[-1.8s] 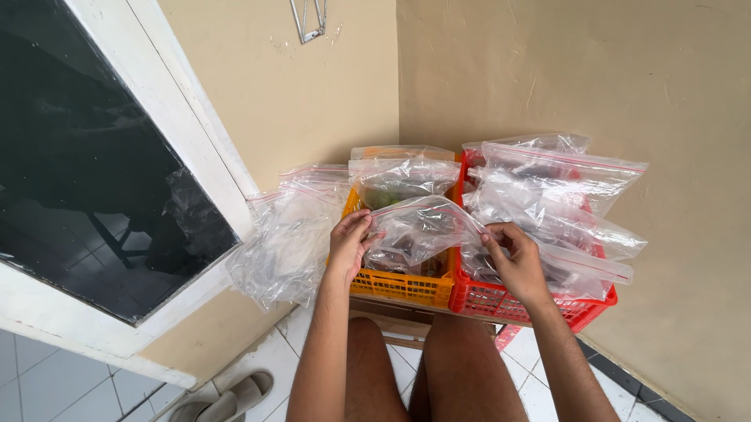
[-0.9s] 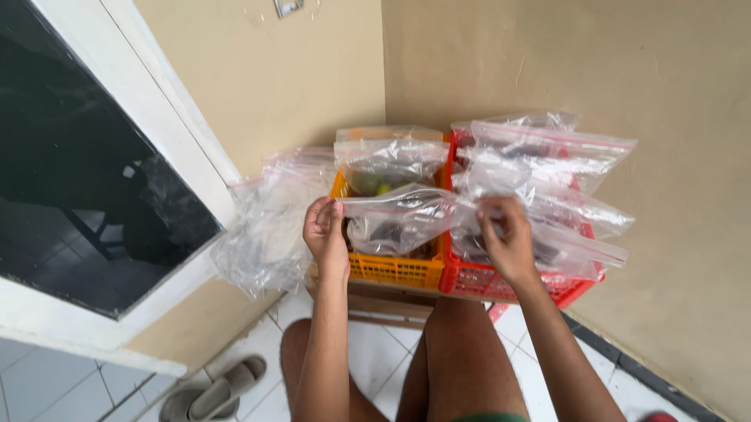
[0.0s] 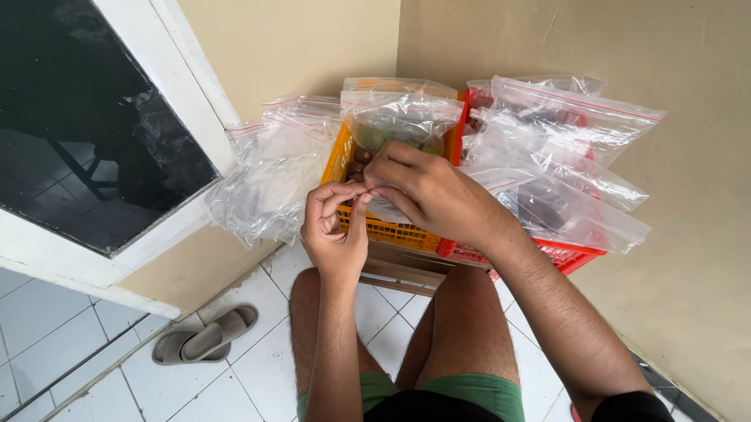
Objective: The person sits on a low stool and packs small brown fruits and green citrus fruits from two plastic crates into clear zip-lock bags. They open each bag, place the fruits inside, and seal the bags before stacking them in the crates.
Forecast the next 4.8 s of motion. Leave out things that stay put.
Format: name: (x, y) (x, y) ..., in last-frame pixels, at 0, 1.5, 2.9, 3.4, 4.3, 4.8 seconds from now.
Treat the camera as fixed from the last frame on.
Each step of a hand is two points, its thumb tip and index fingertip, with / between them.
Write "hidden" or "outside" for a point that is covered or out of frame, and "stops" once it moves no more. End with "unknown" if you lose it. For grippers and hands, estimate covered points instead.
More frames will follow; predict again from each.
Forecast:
clear zip-lock bag of brown fruits: (405, 209) (400, 205) (417, 204) (419, 202) (434, 185) (418, 185)
left hand: (367, 193)/(351, 191) (366, 198)/(366, 195) (367, 203)/(376, 202) (366, 203)/(371, 200) (466, 220)/(427, 130) (470, 201)/(454, 160)
right hand: (373, 191)/(370, 187) (381, 189)/(382, 184) (436, 186)/(438, 182) (455, 183)/(460, 181) (486, 159)/(481, 157) (470, 159)/(465, 160)

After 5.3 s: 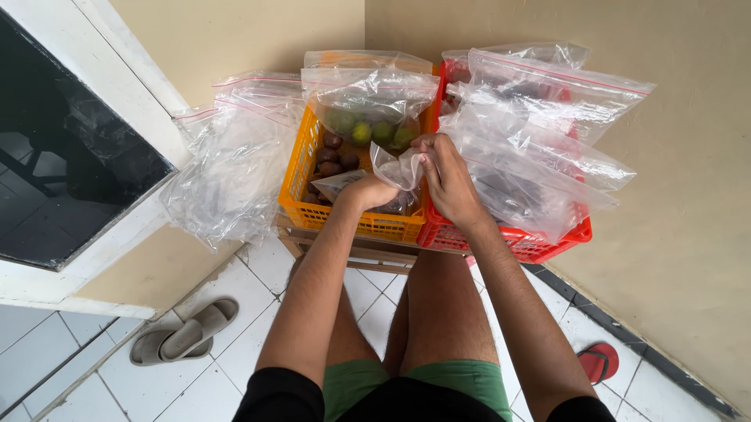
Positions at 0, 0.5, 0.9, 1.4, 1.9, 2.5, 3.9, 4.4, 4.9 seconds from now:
clear zip-lock bag of brown fruits: (387, 182) (391, 180) (389, 174) (396, 179) (392, 170) (386, 165) (363, 147) (363, 161) (368, 162)
left hand: (417, 175)/(409, 174) (421, 186)/(412, 178) (426, 191)/(415, 168) (394, 169)/(393, 162) (366, 139)/(367, 135) (308, 123)/(313, 124) (269, 105)/(269, 84) (266, 114)/(266, 99) (286, 133)/(283, 127)
right hand: (423, 153)/(423, 153) (416, 155)/(416, 154) (434, 146)/(429, 149) (440, 146)/(436, 147) (470, 123)/(467, 126) (470, 119)/(476, 118) (442, 88)/(447, 71) (452, 107)/(454, 97) (450, 115)/(447, 112)

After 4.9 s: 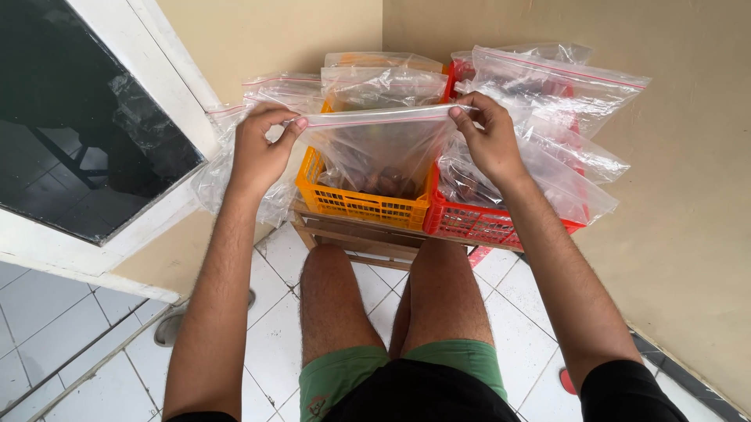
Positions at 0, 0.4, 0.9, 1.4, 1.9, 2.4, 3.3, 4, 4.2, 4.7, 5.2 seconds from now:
clear zip-lock bag of brown fruits: (378, 150) (377, 155) (375, 163) (377, 165) (377, 174) (371, 180) (378, 185) (481, 101) (511, 77) (506, 74) (523, 78)
left hand: (305, 121)/(304, 116) (322, 141)/(312, 121) (304, 138)/(315, 134) (317, 142)/(322, 149) (328, 165)/(327, 165) (332, 164)/(328, 146) (349, 157)/(350, 166) (351, 142)/(344, 139) (351, 143)/(345, 144) (352, 146)/(348, 147) (347, 150)/(344, 151)
right hand: (454, 109)/(451, 106) (443, 128)/(444, 113) (450, 126)/(439, 123) (441, 134)/(437, 137) (421, 160)/(431, 153) (394, 163)/(387, 165) (358, 197)/(358, 161) unknown

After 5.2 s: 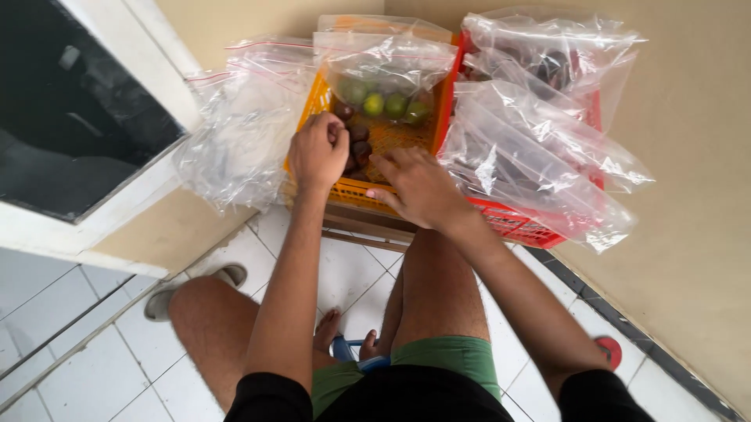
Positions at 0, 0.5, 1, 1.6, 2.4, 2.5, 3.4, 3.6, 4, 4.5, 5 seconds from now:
empty clear zip-lock bag: (238, 141) (238, 141) (230, 127) (335, 87) (289, 177) (293, 179) (306, 183) (299, 172) (306, 177) stops
left hand: (342, 130)/(339, 132) (252, 147)/(246, 138) (147, 71)/(162, 70) (208, 44)/(226, 26) (375, 169)/(372, 154) (360, 155)/(366, 141) (309, 95)/(297, 94) (309, 94)/(296, 86) (313, 97)/(303, 93) (315, 95)/(304, 93) (315, 88)/(303, 80)
right hand: (374, 195)/(381, 166) (383, 193)/(390, 176) (378, 192)/(396, 179) (380, 192)/(401, 179) (387, 224)/(377, 161) (376, 227)/(372, 168) (383, 221)/(373, 201) (393, 219)/(378, 203) (386, 202)/(383, 195) (385, 193)/(389, 175) (376, 221)/(383, 204)

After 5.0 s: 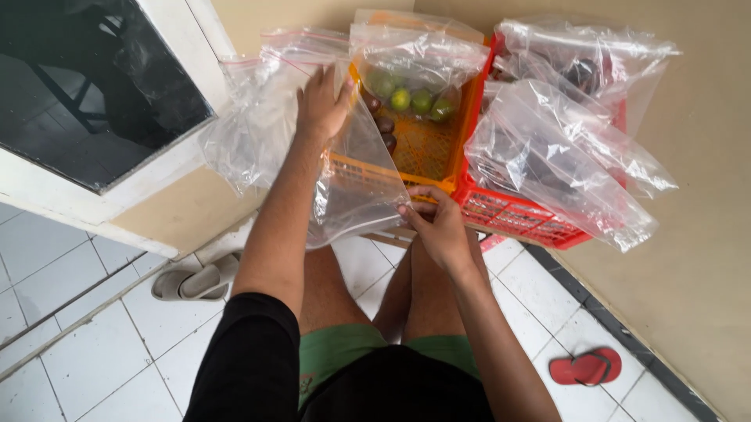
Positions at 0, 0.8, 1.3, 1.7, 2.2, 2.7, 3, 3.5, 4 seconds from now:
empty clear zip-lock bag: (334, 164) (353, 162) (359, 185) (358, 210) (383, 255) (421, 257) (423, 214) (406, 189) (368, 160)
left hand: (349, 81)/(336, 74) (386, 217)/(394, 213) (412, 254)/(404, 238) (381, 243)/(389, 234) (363, 252)/(361, 239) (343, 258)/(347, 258) (338, 211)/(329, 200) (345, 194)/(337, 185) (249, 248)/(247, 256)
right hand: (401, 211)/(408, 196) (412, 226)/(422, 206) (431, 225)/(428, 219) (403, 252)/(418, 255) (426, 275)/(425, 270) (467, 288)/(456, 298) (463, 290)/(436, 309) (421, 253)/(408, 276) (478, 224)/(459, 225)

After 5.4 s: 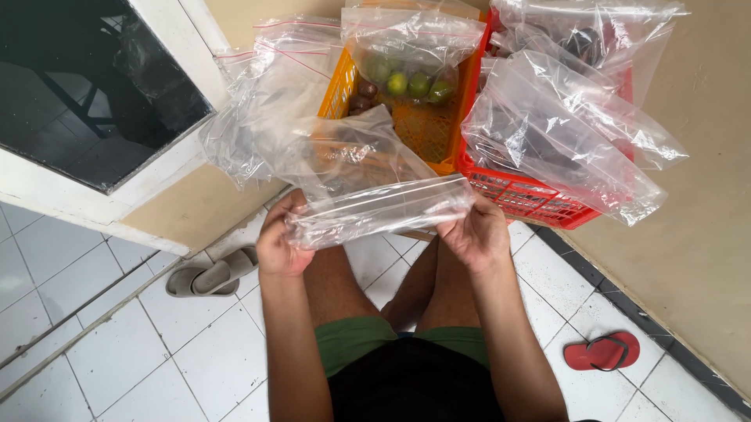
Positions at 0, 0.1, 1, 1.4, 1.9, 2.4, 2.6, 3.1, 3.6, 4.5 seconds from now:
empty clear zip-lock bag: (364, 178) (368, 183) (372, 186) (356, 172) (368, 87) (387, 137) (389, 153) (383, 172) (378, 133) (389, 144)
left hand: (295, 220)/(301, 215) (275, 214)/(288, 208) (268, 221)/(283, 189) (309, 209)/(315, 173) (311, 145)/(312, 123) (267, 144)/(305, 139) (291, 169)/(307, 164) (273, 196)/(303, 163) (330, 171)/(319, 138) (369, 174)/(339, 155)
right hand: (466, 187)/(459, 185) (463, 193)/(452, 188) (470, 222)/(448, 198) (435, 195)/(426, 178) (467, 129)/(460, 122) (503, 166)/(482, 143) (499, 164)/(485, 141) (500, 170)/(479, 149) (483, 140)/(486, 104) (381, 172)/(379, 161)

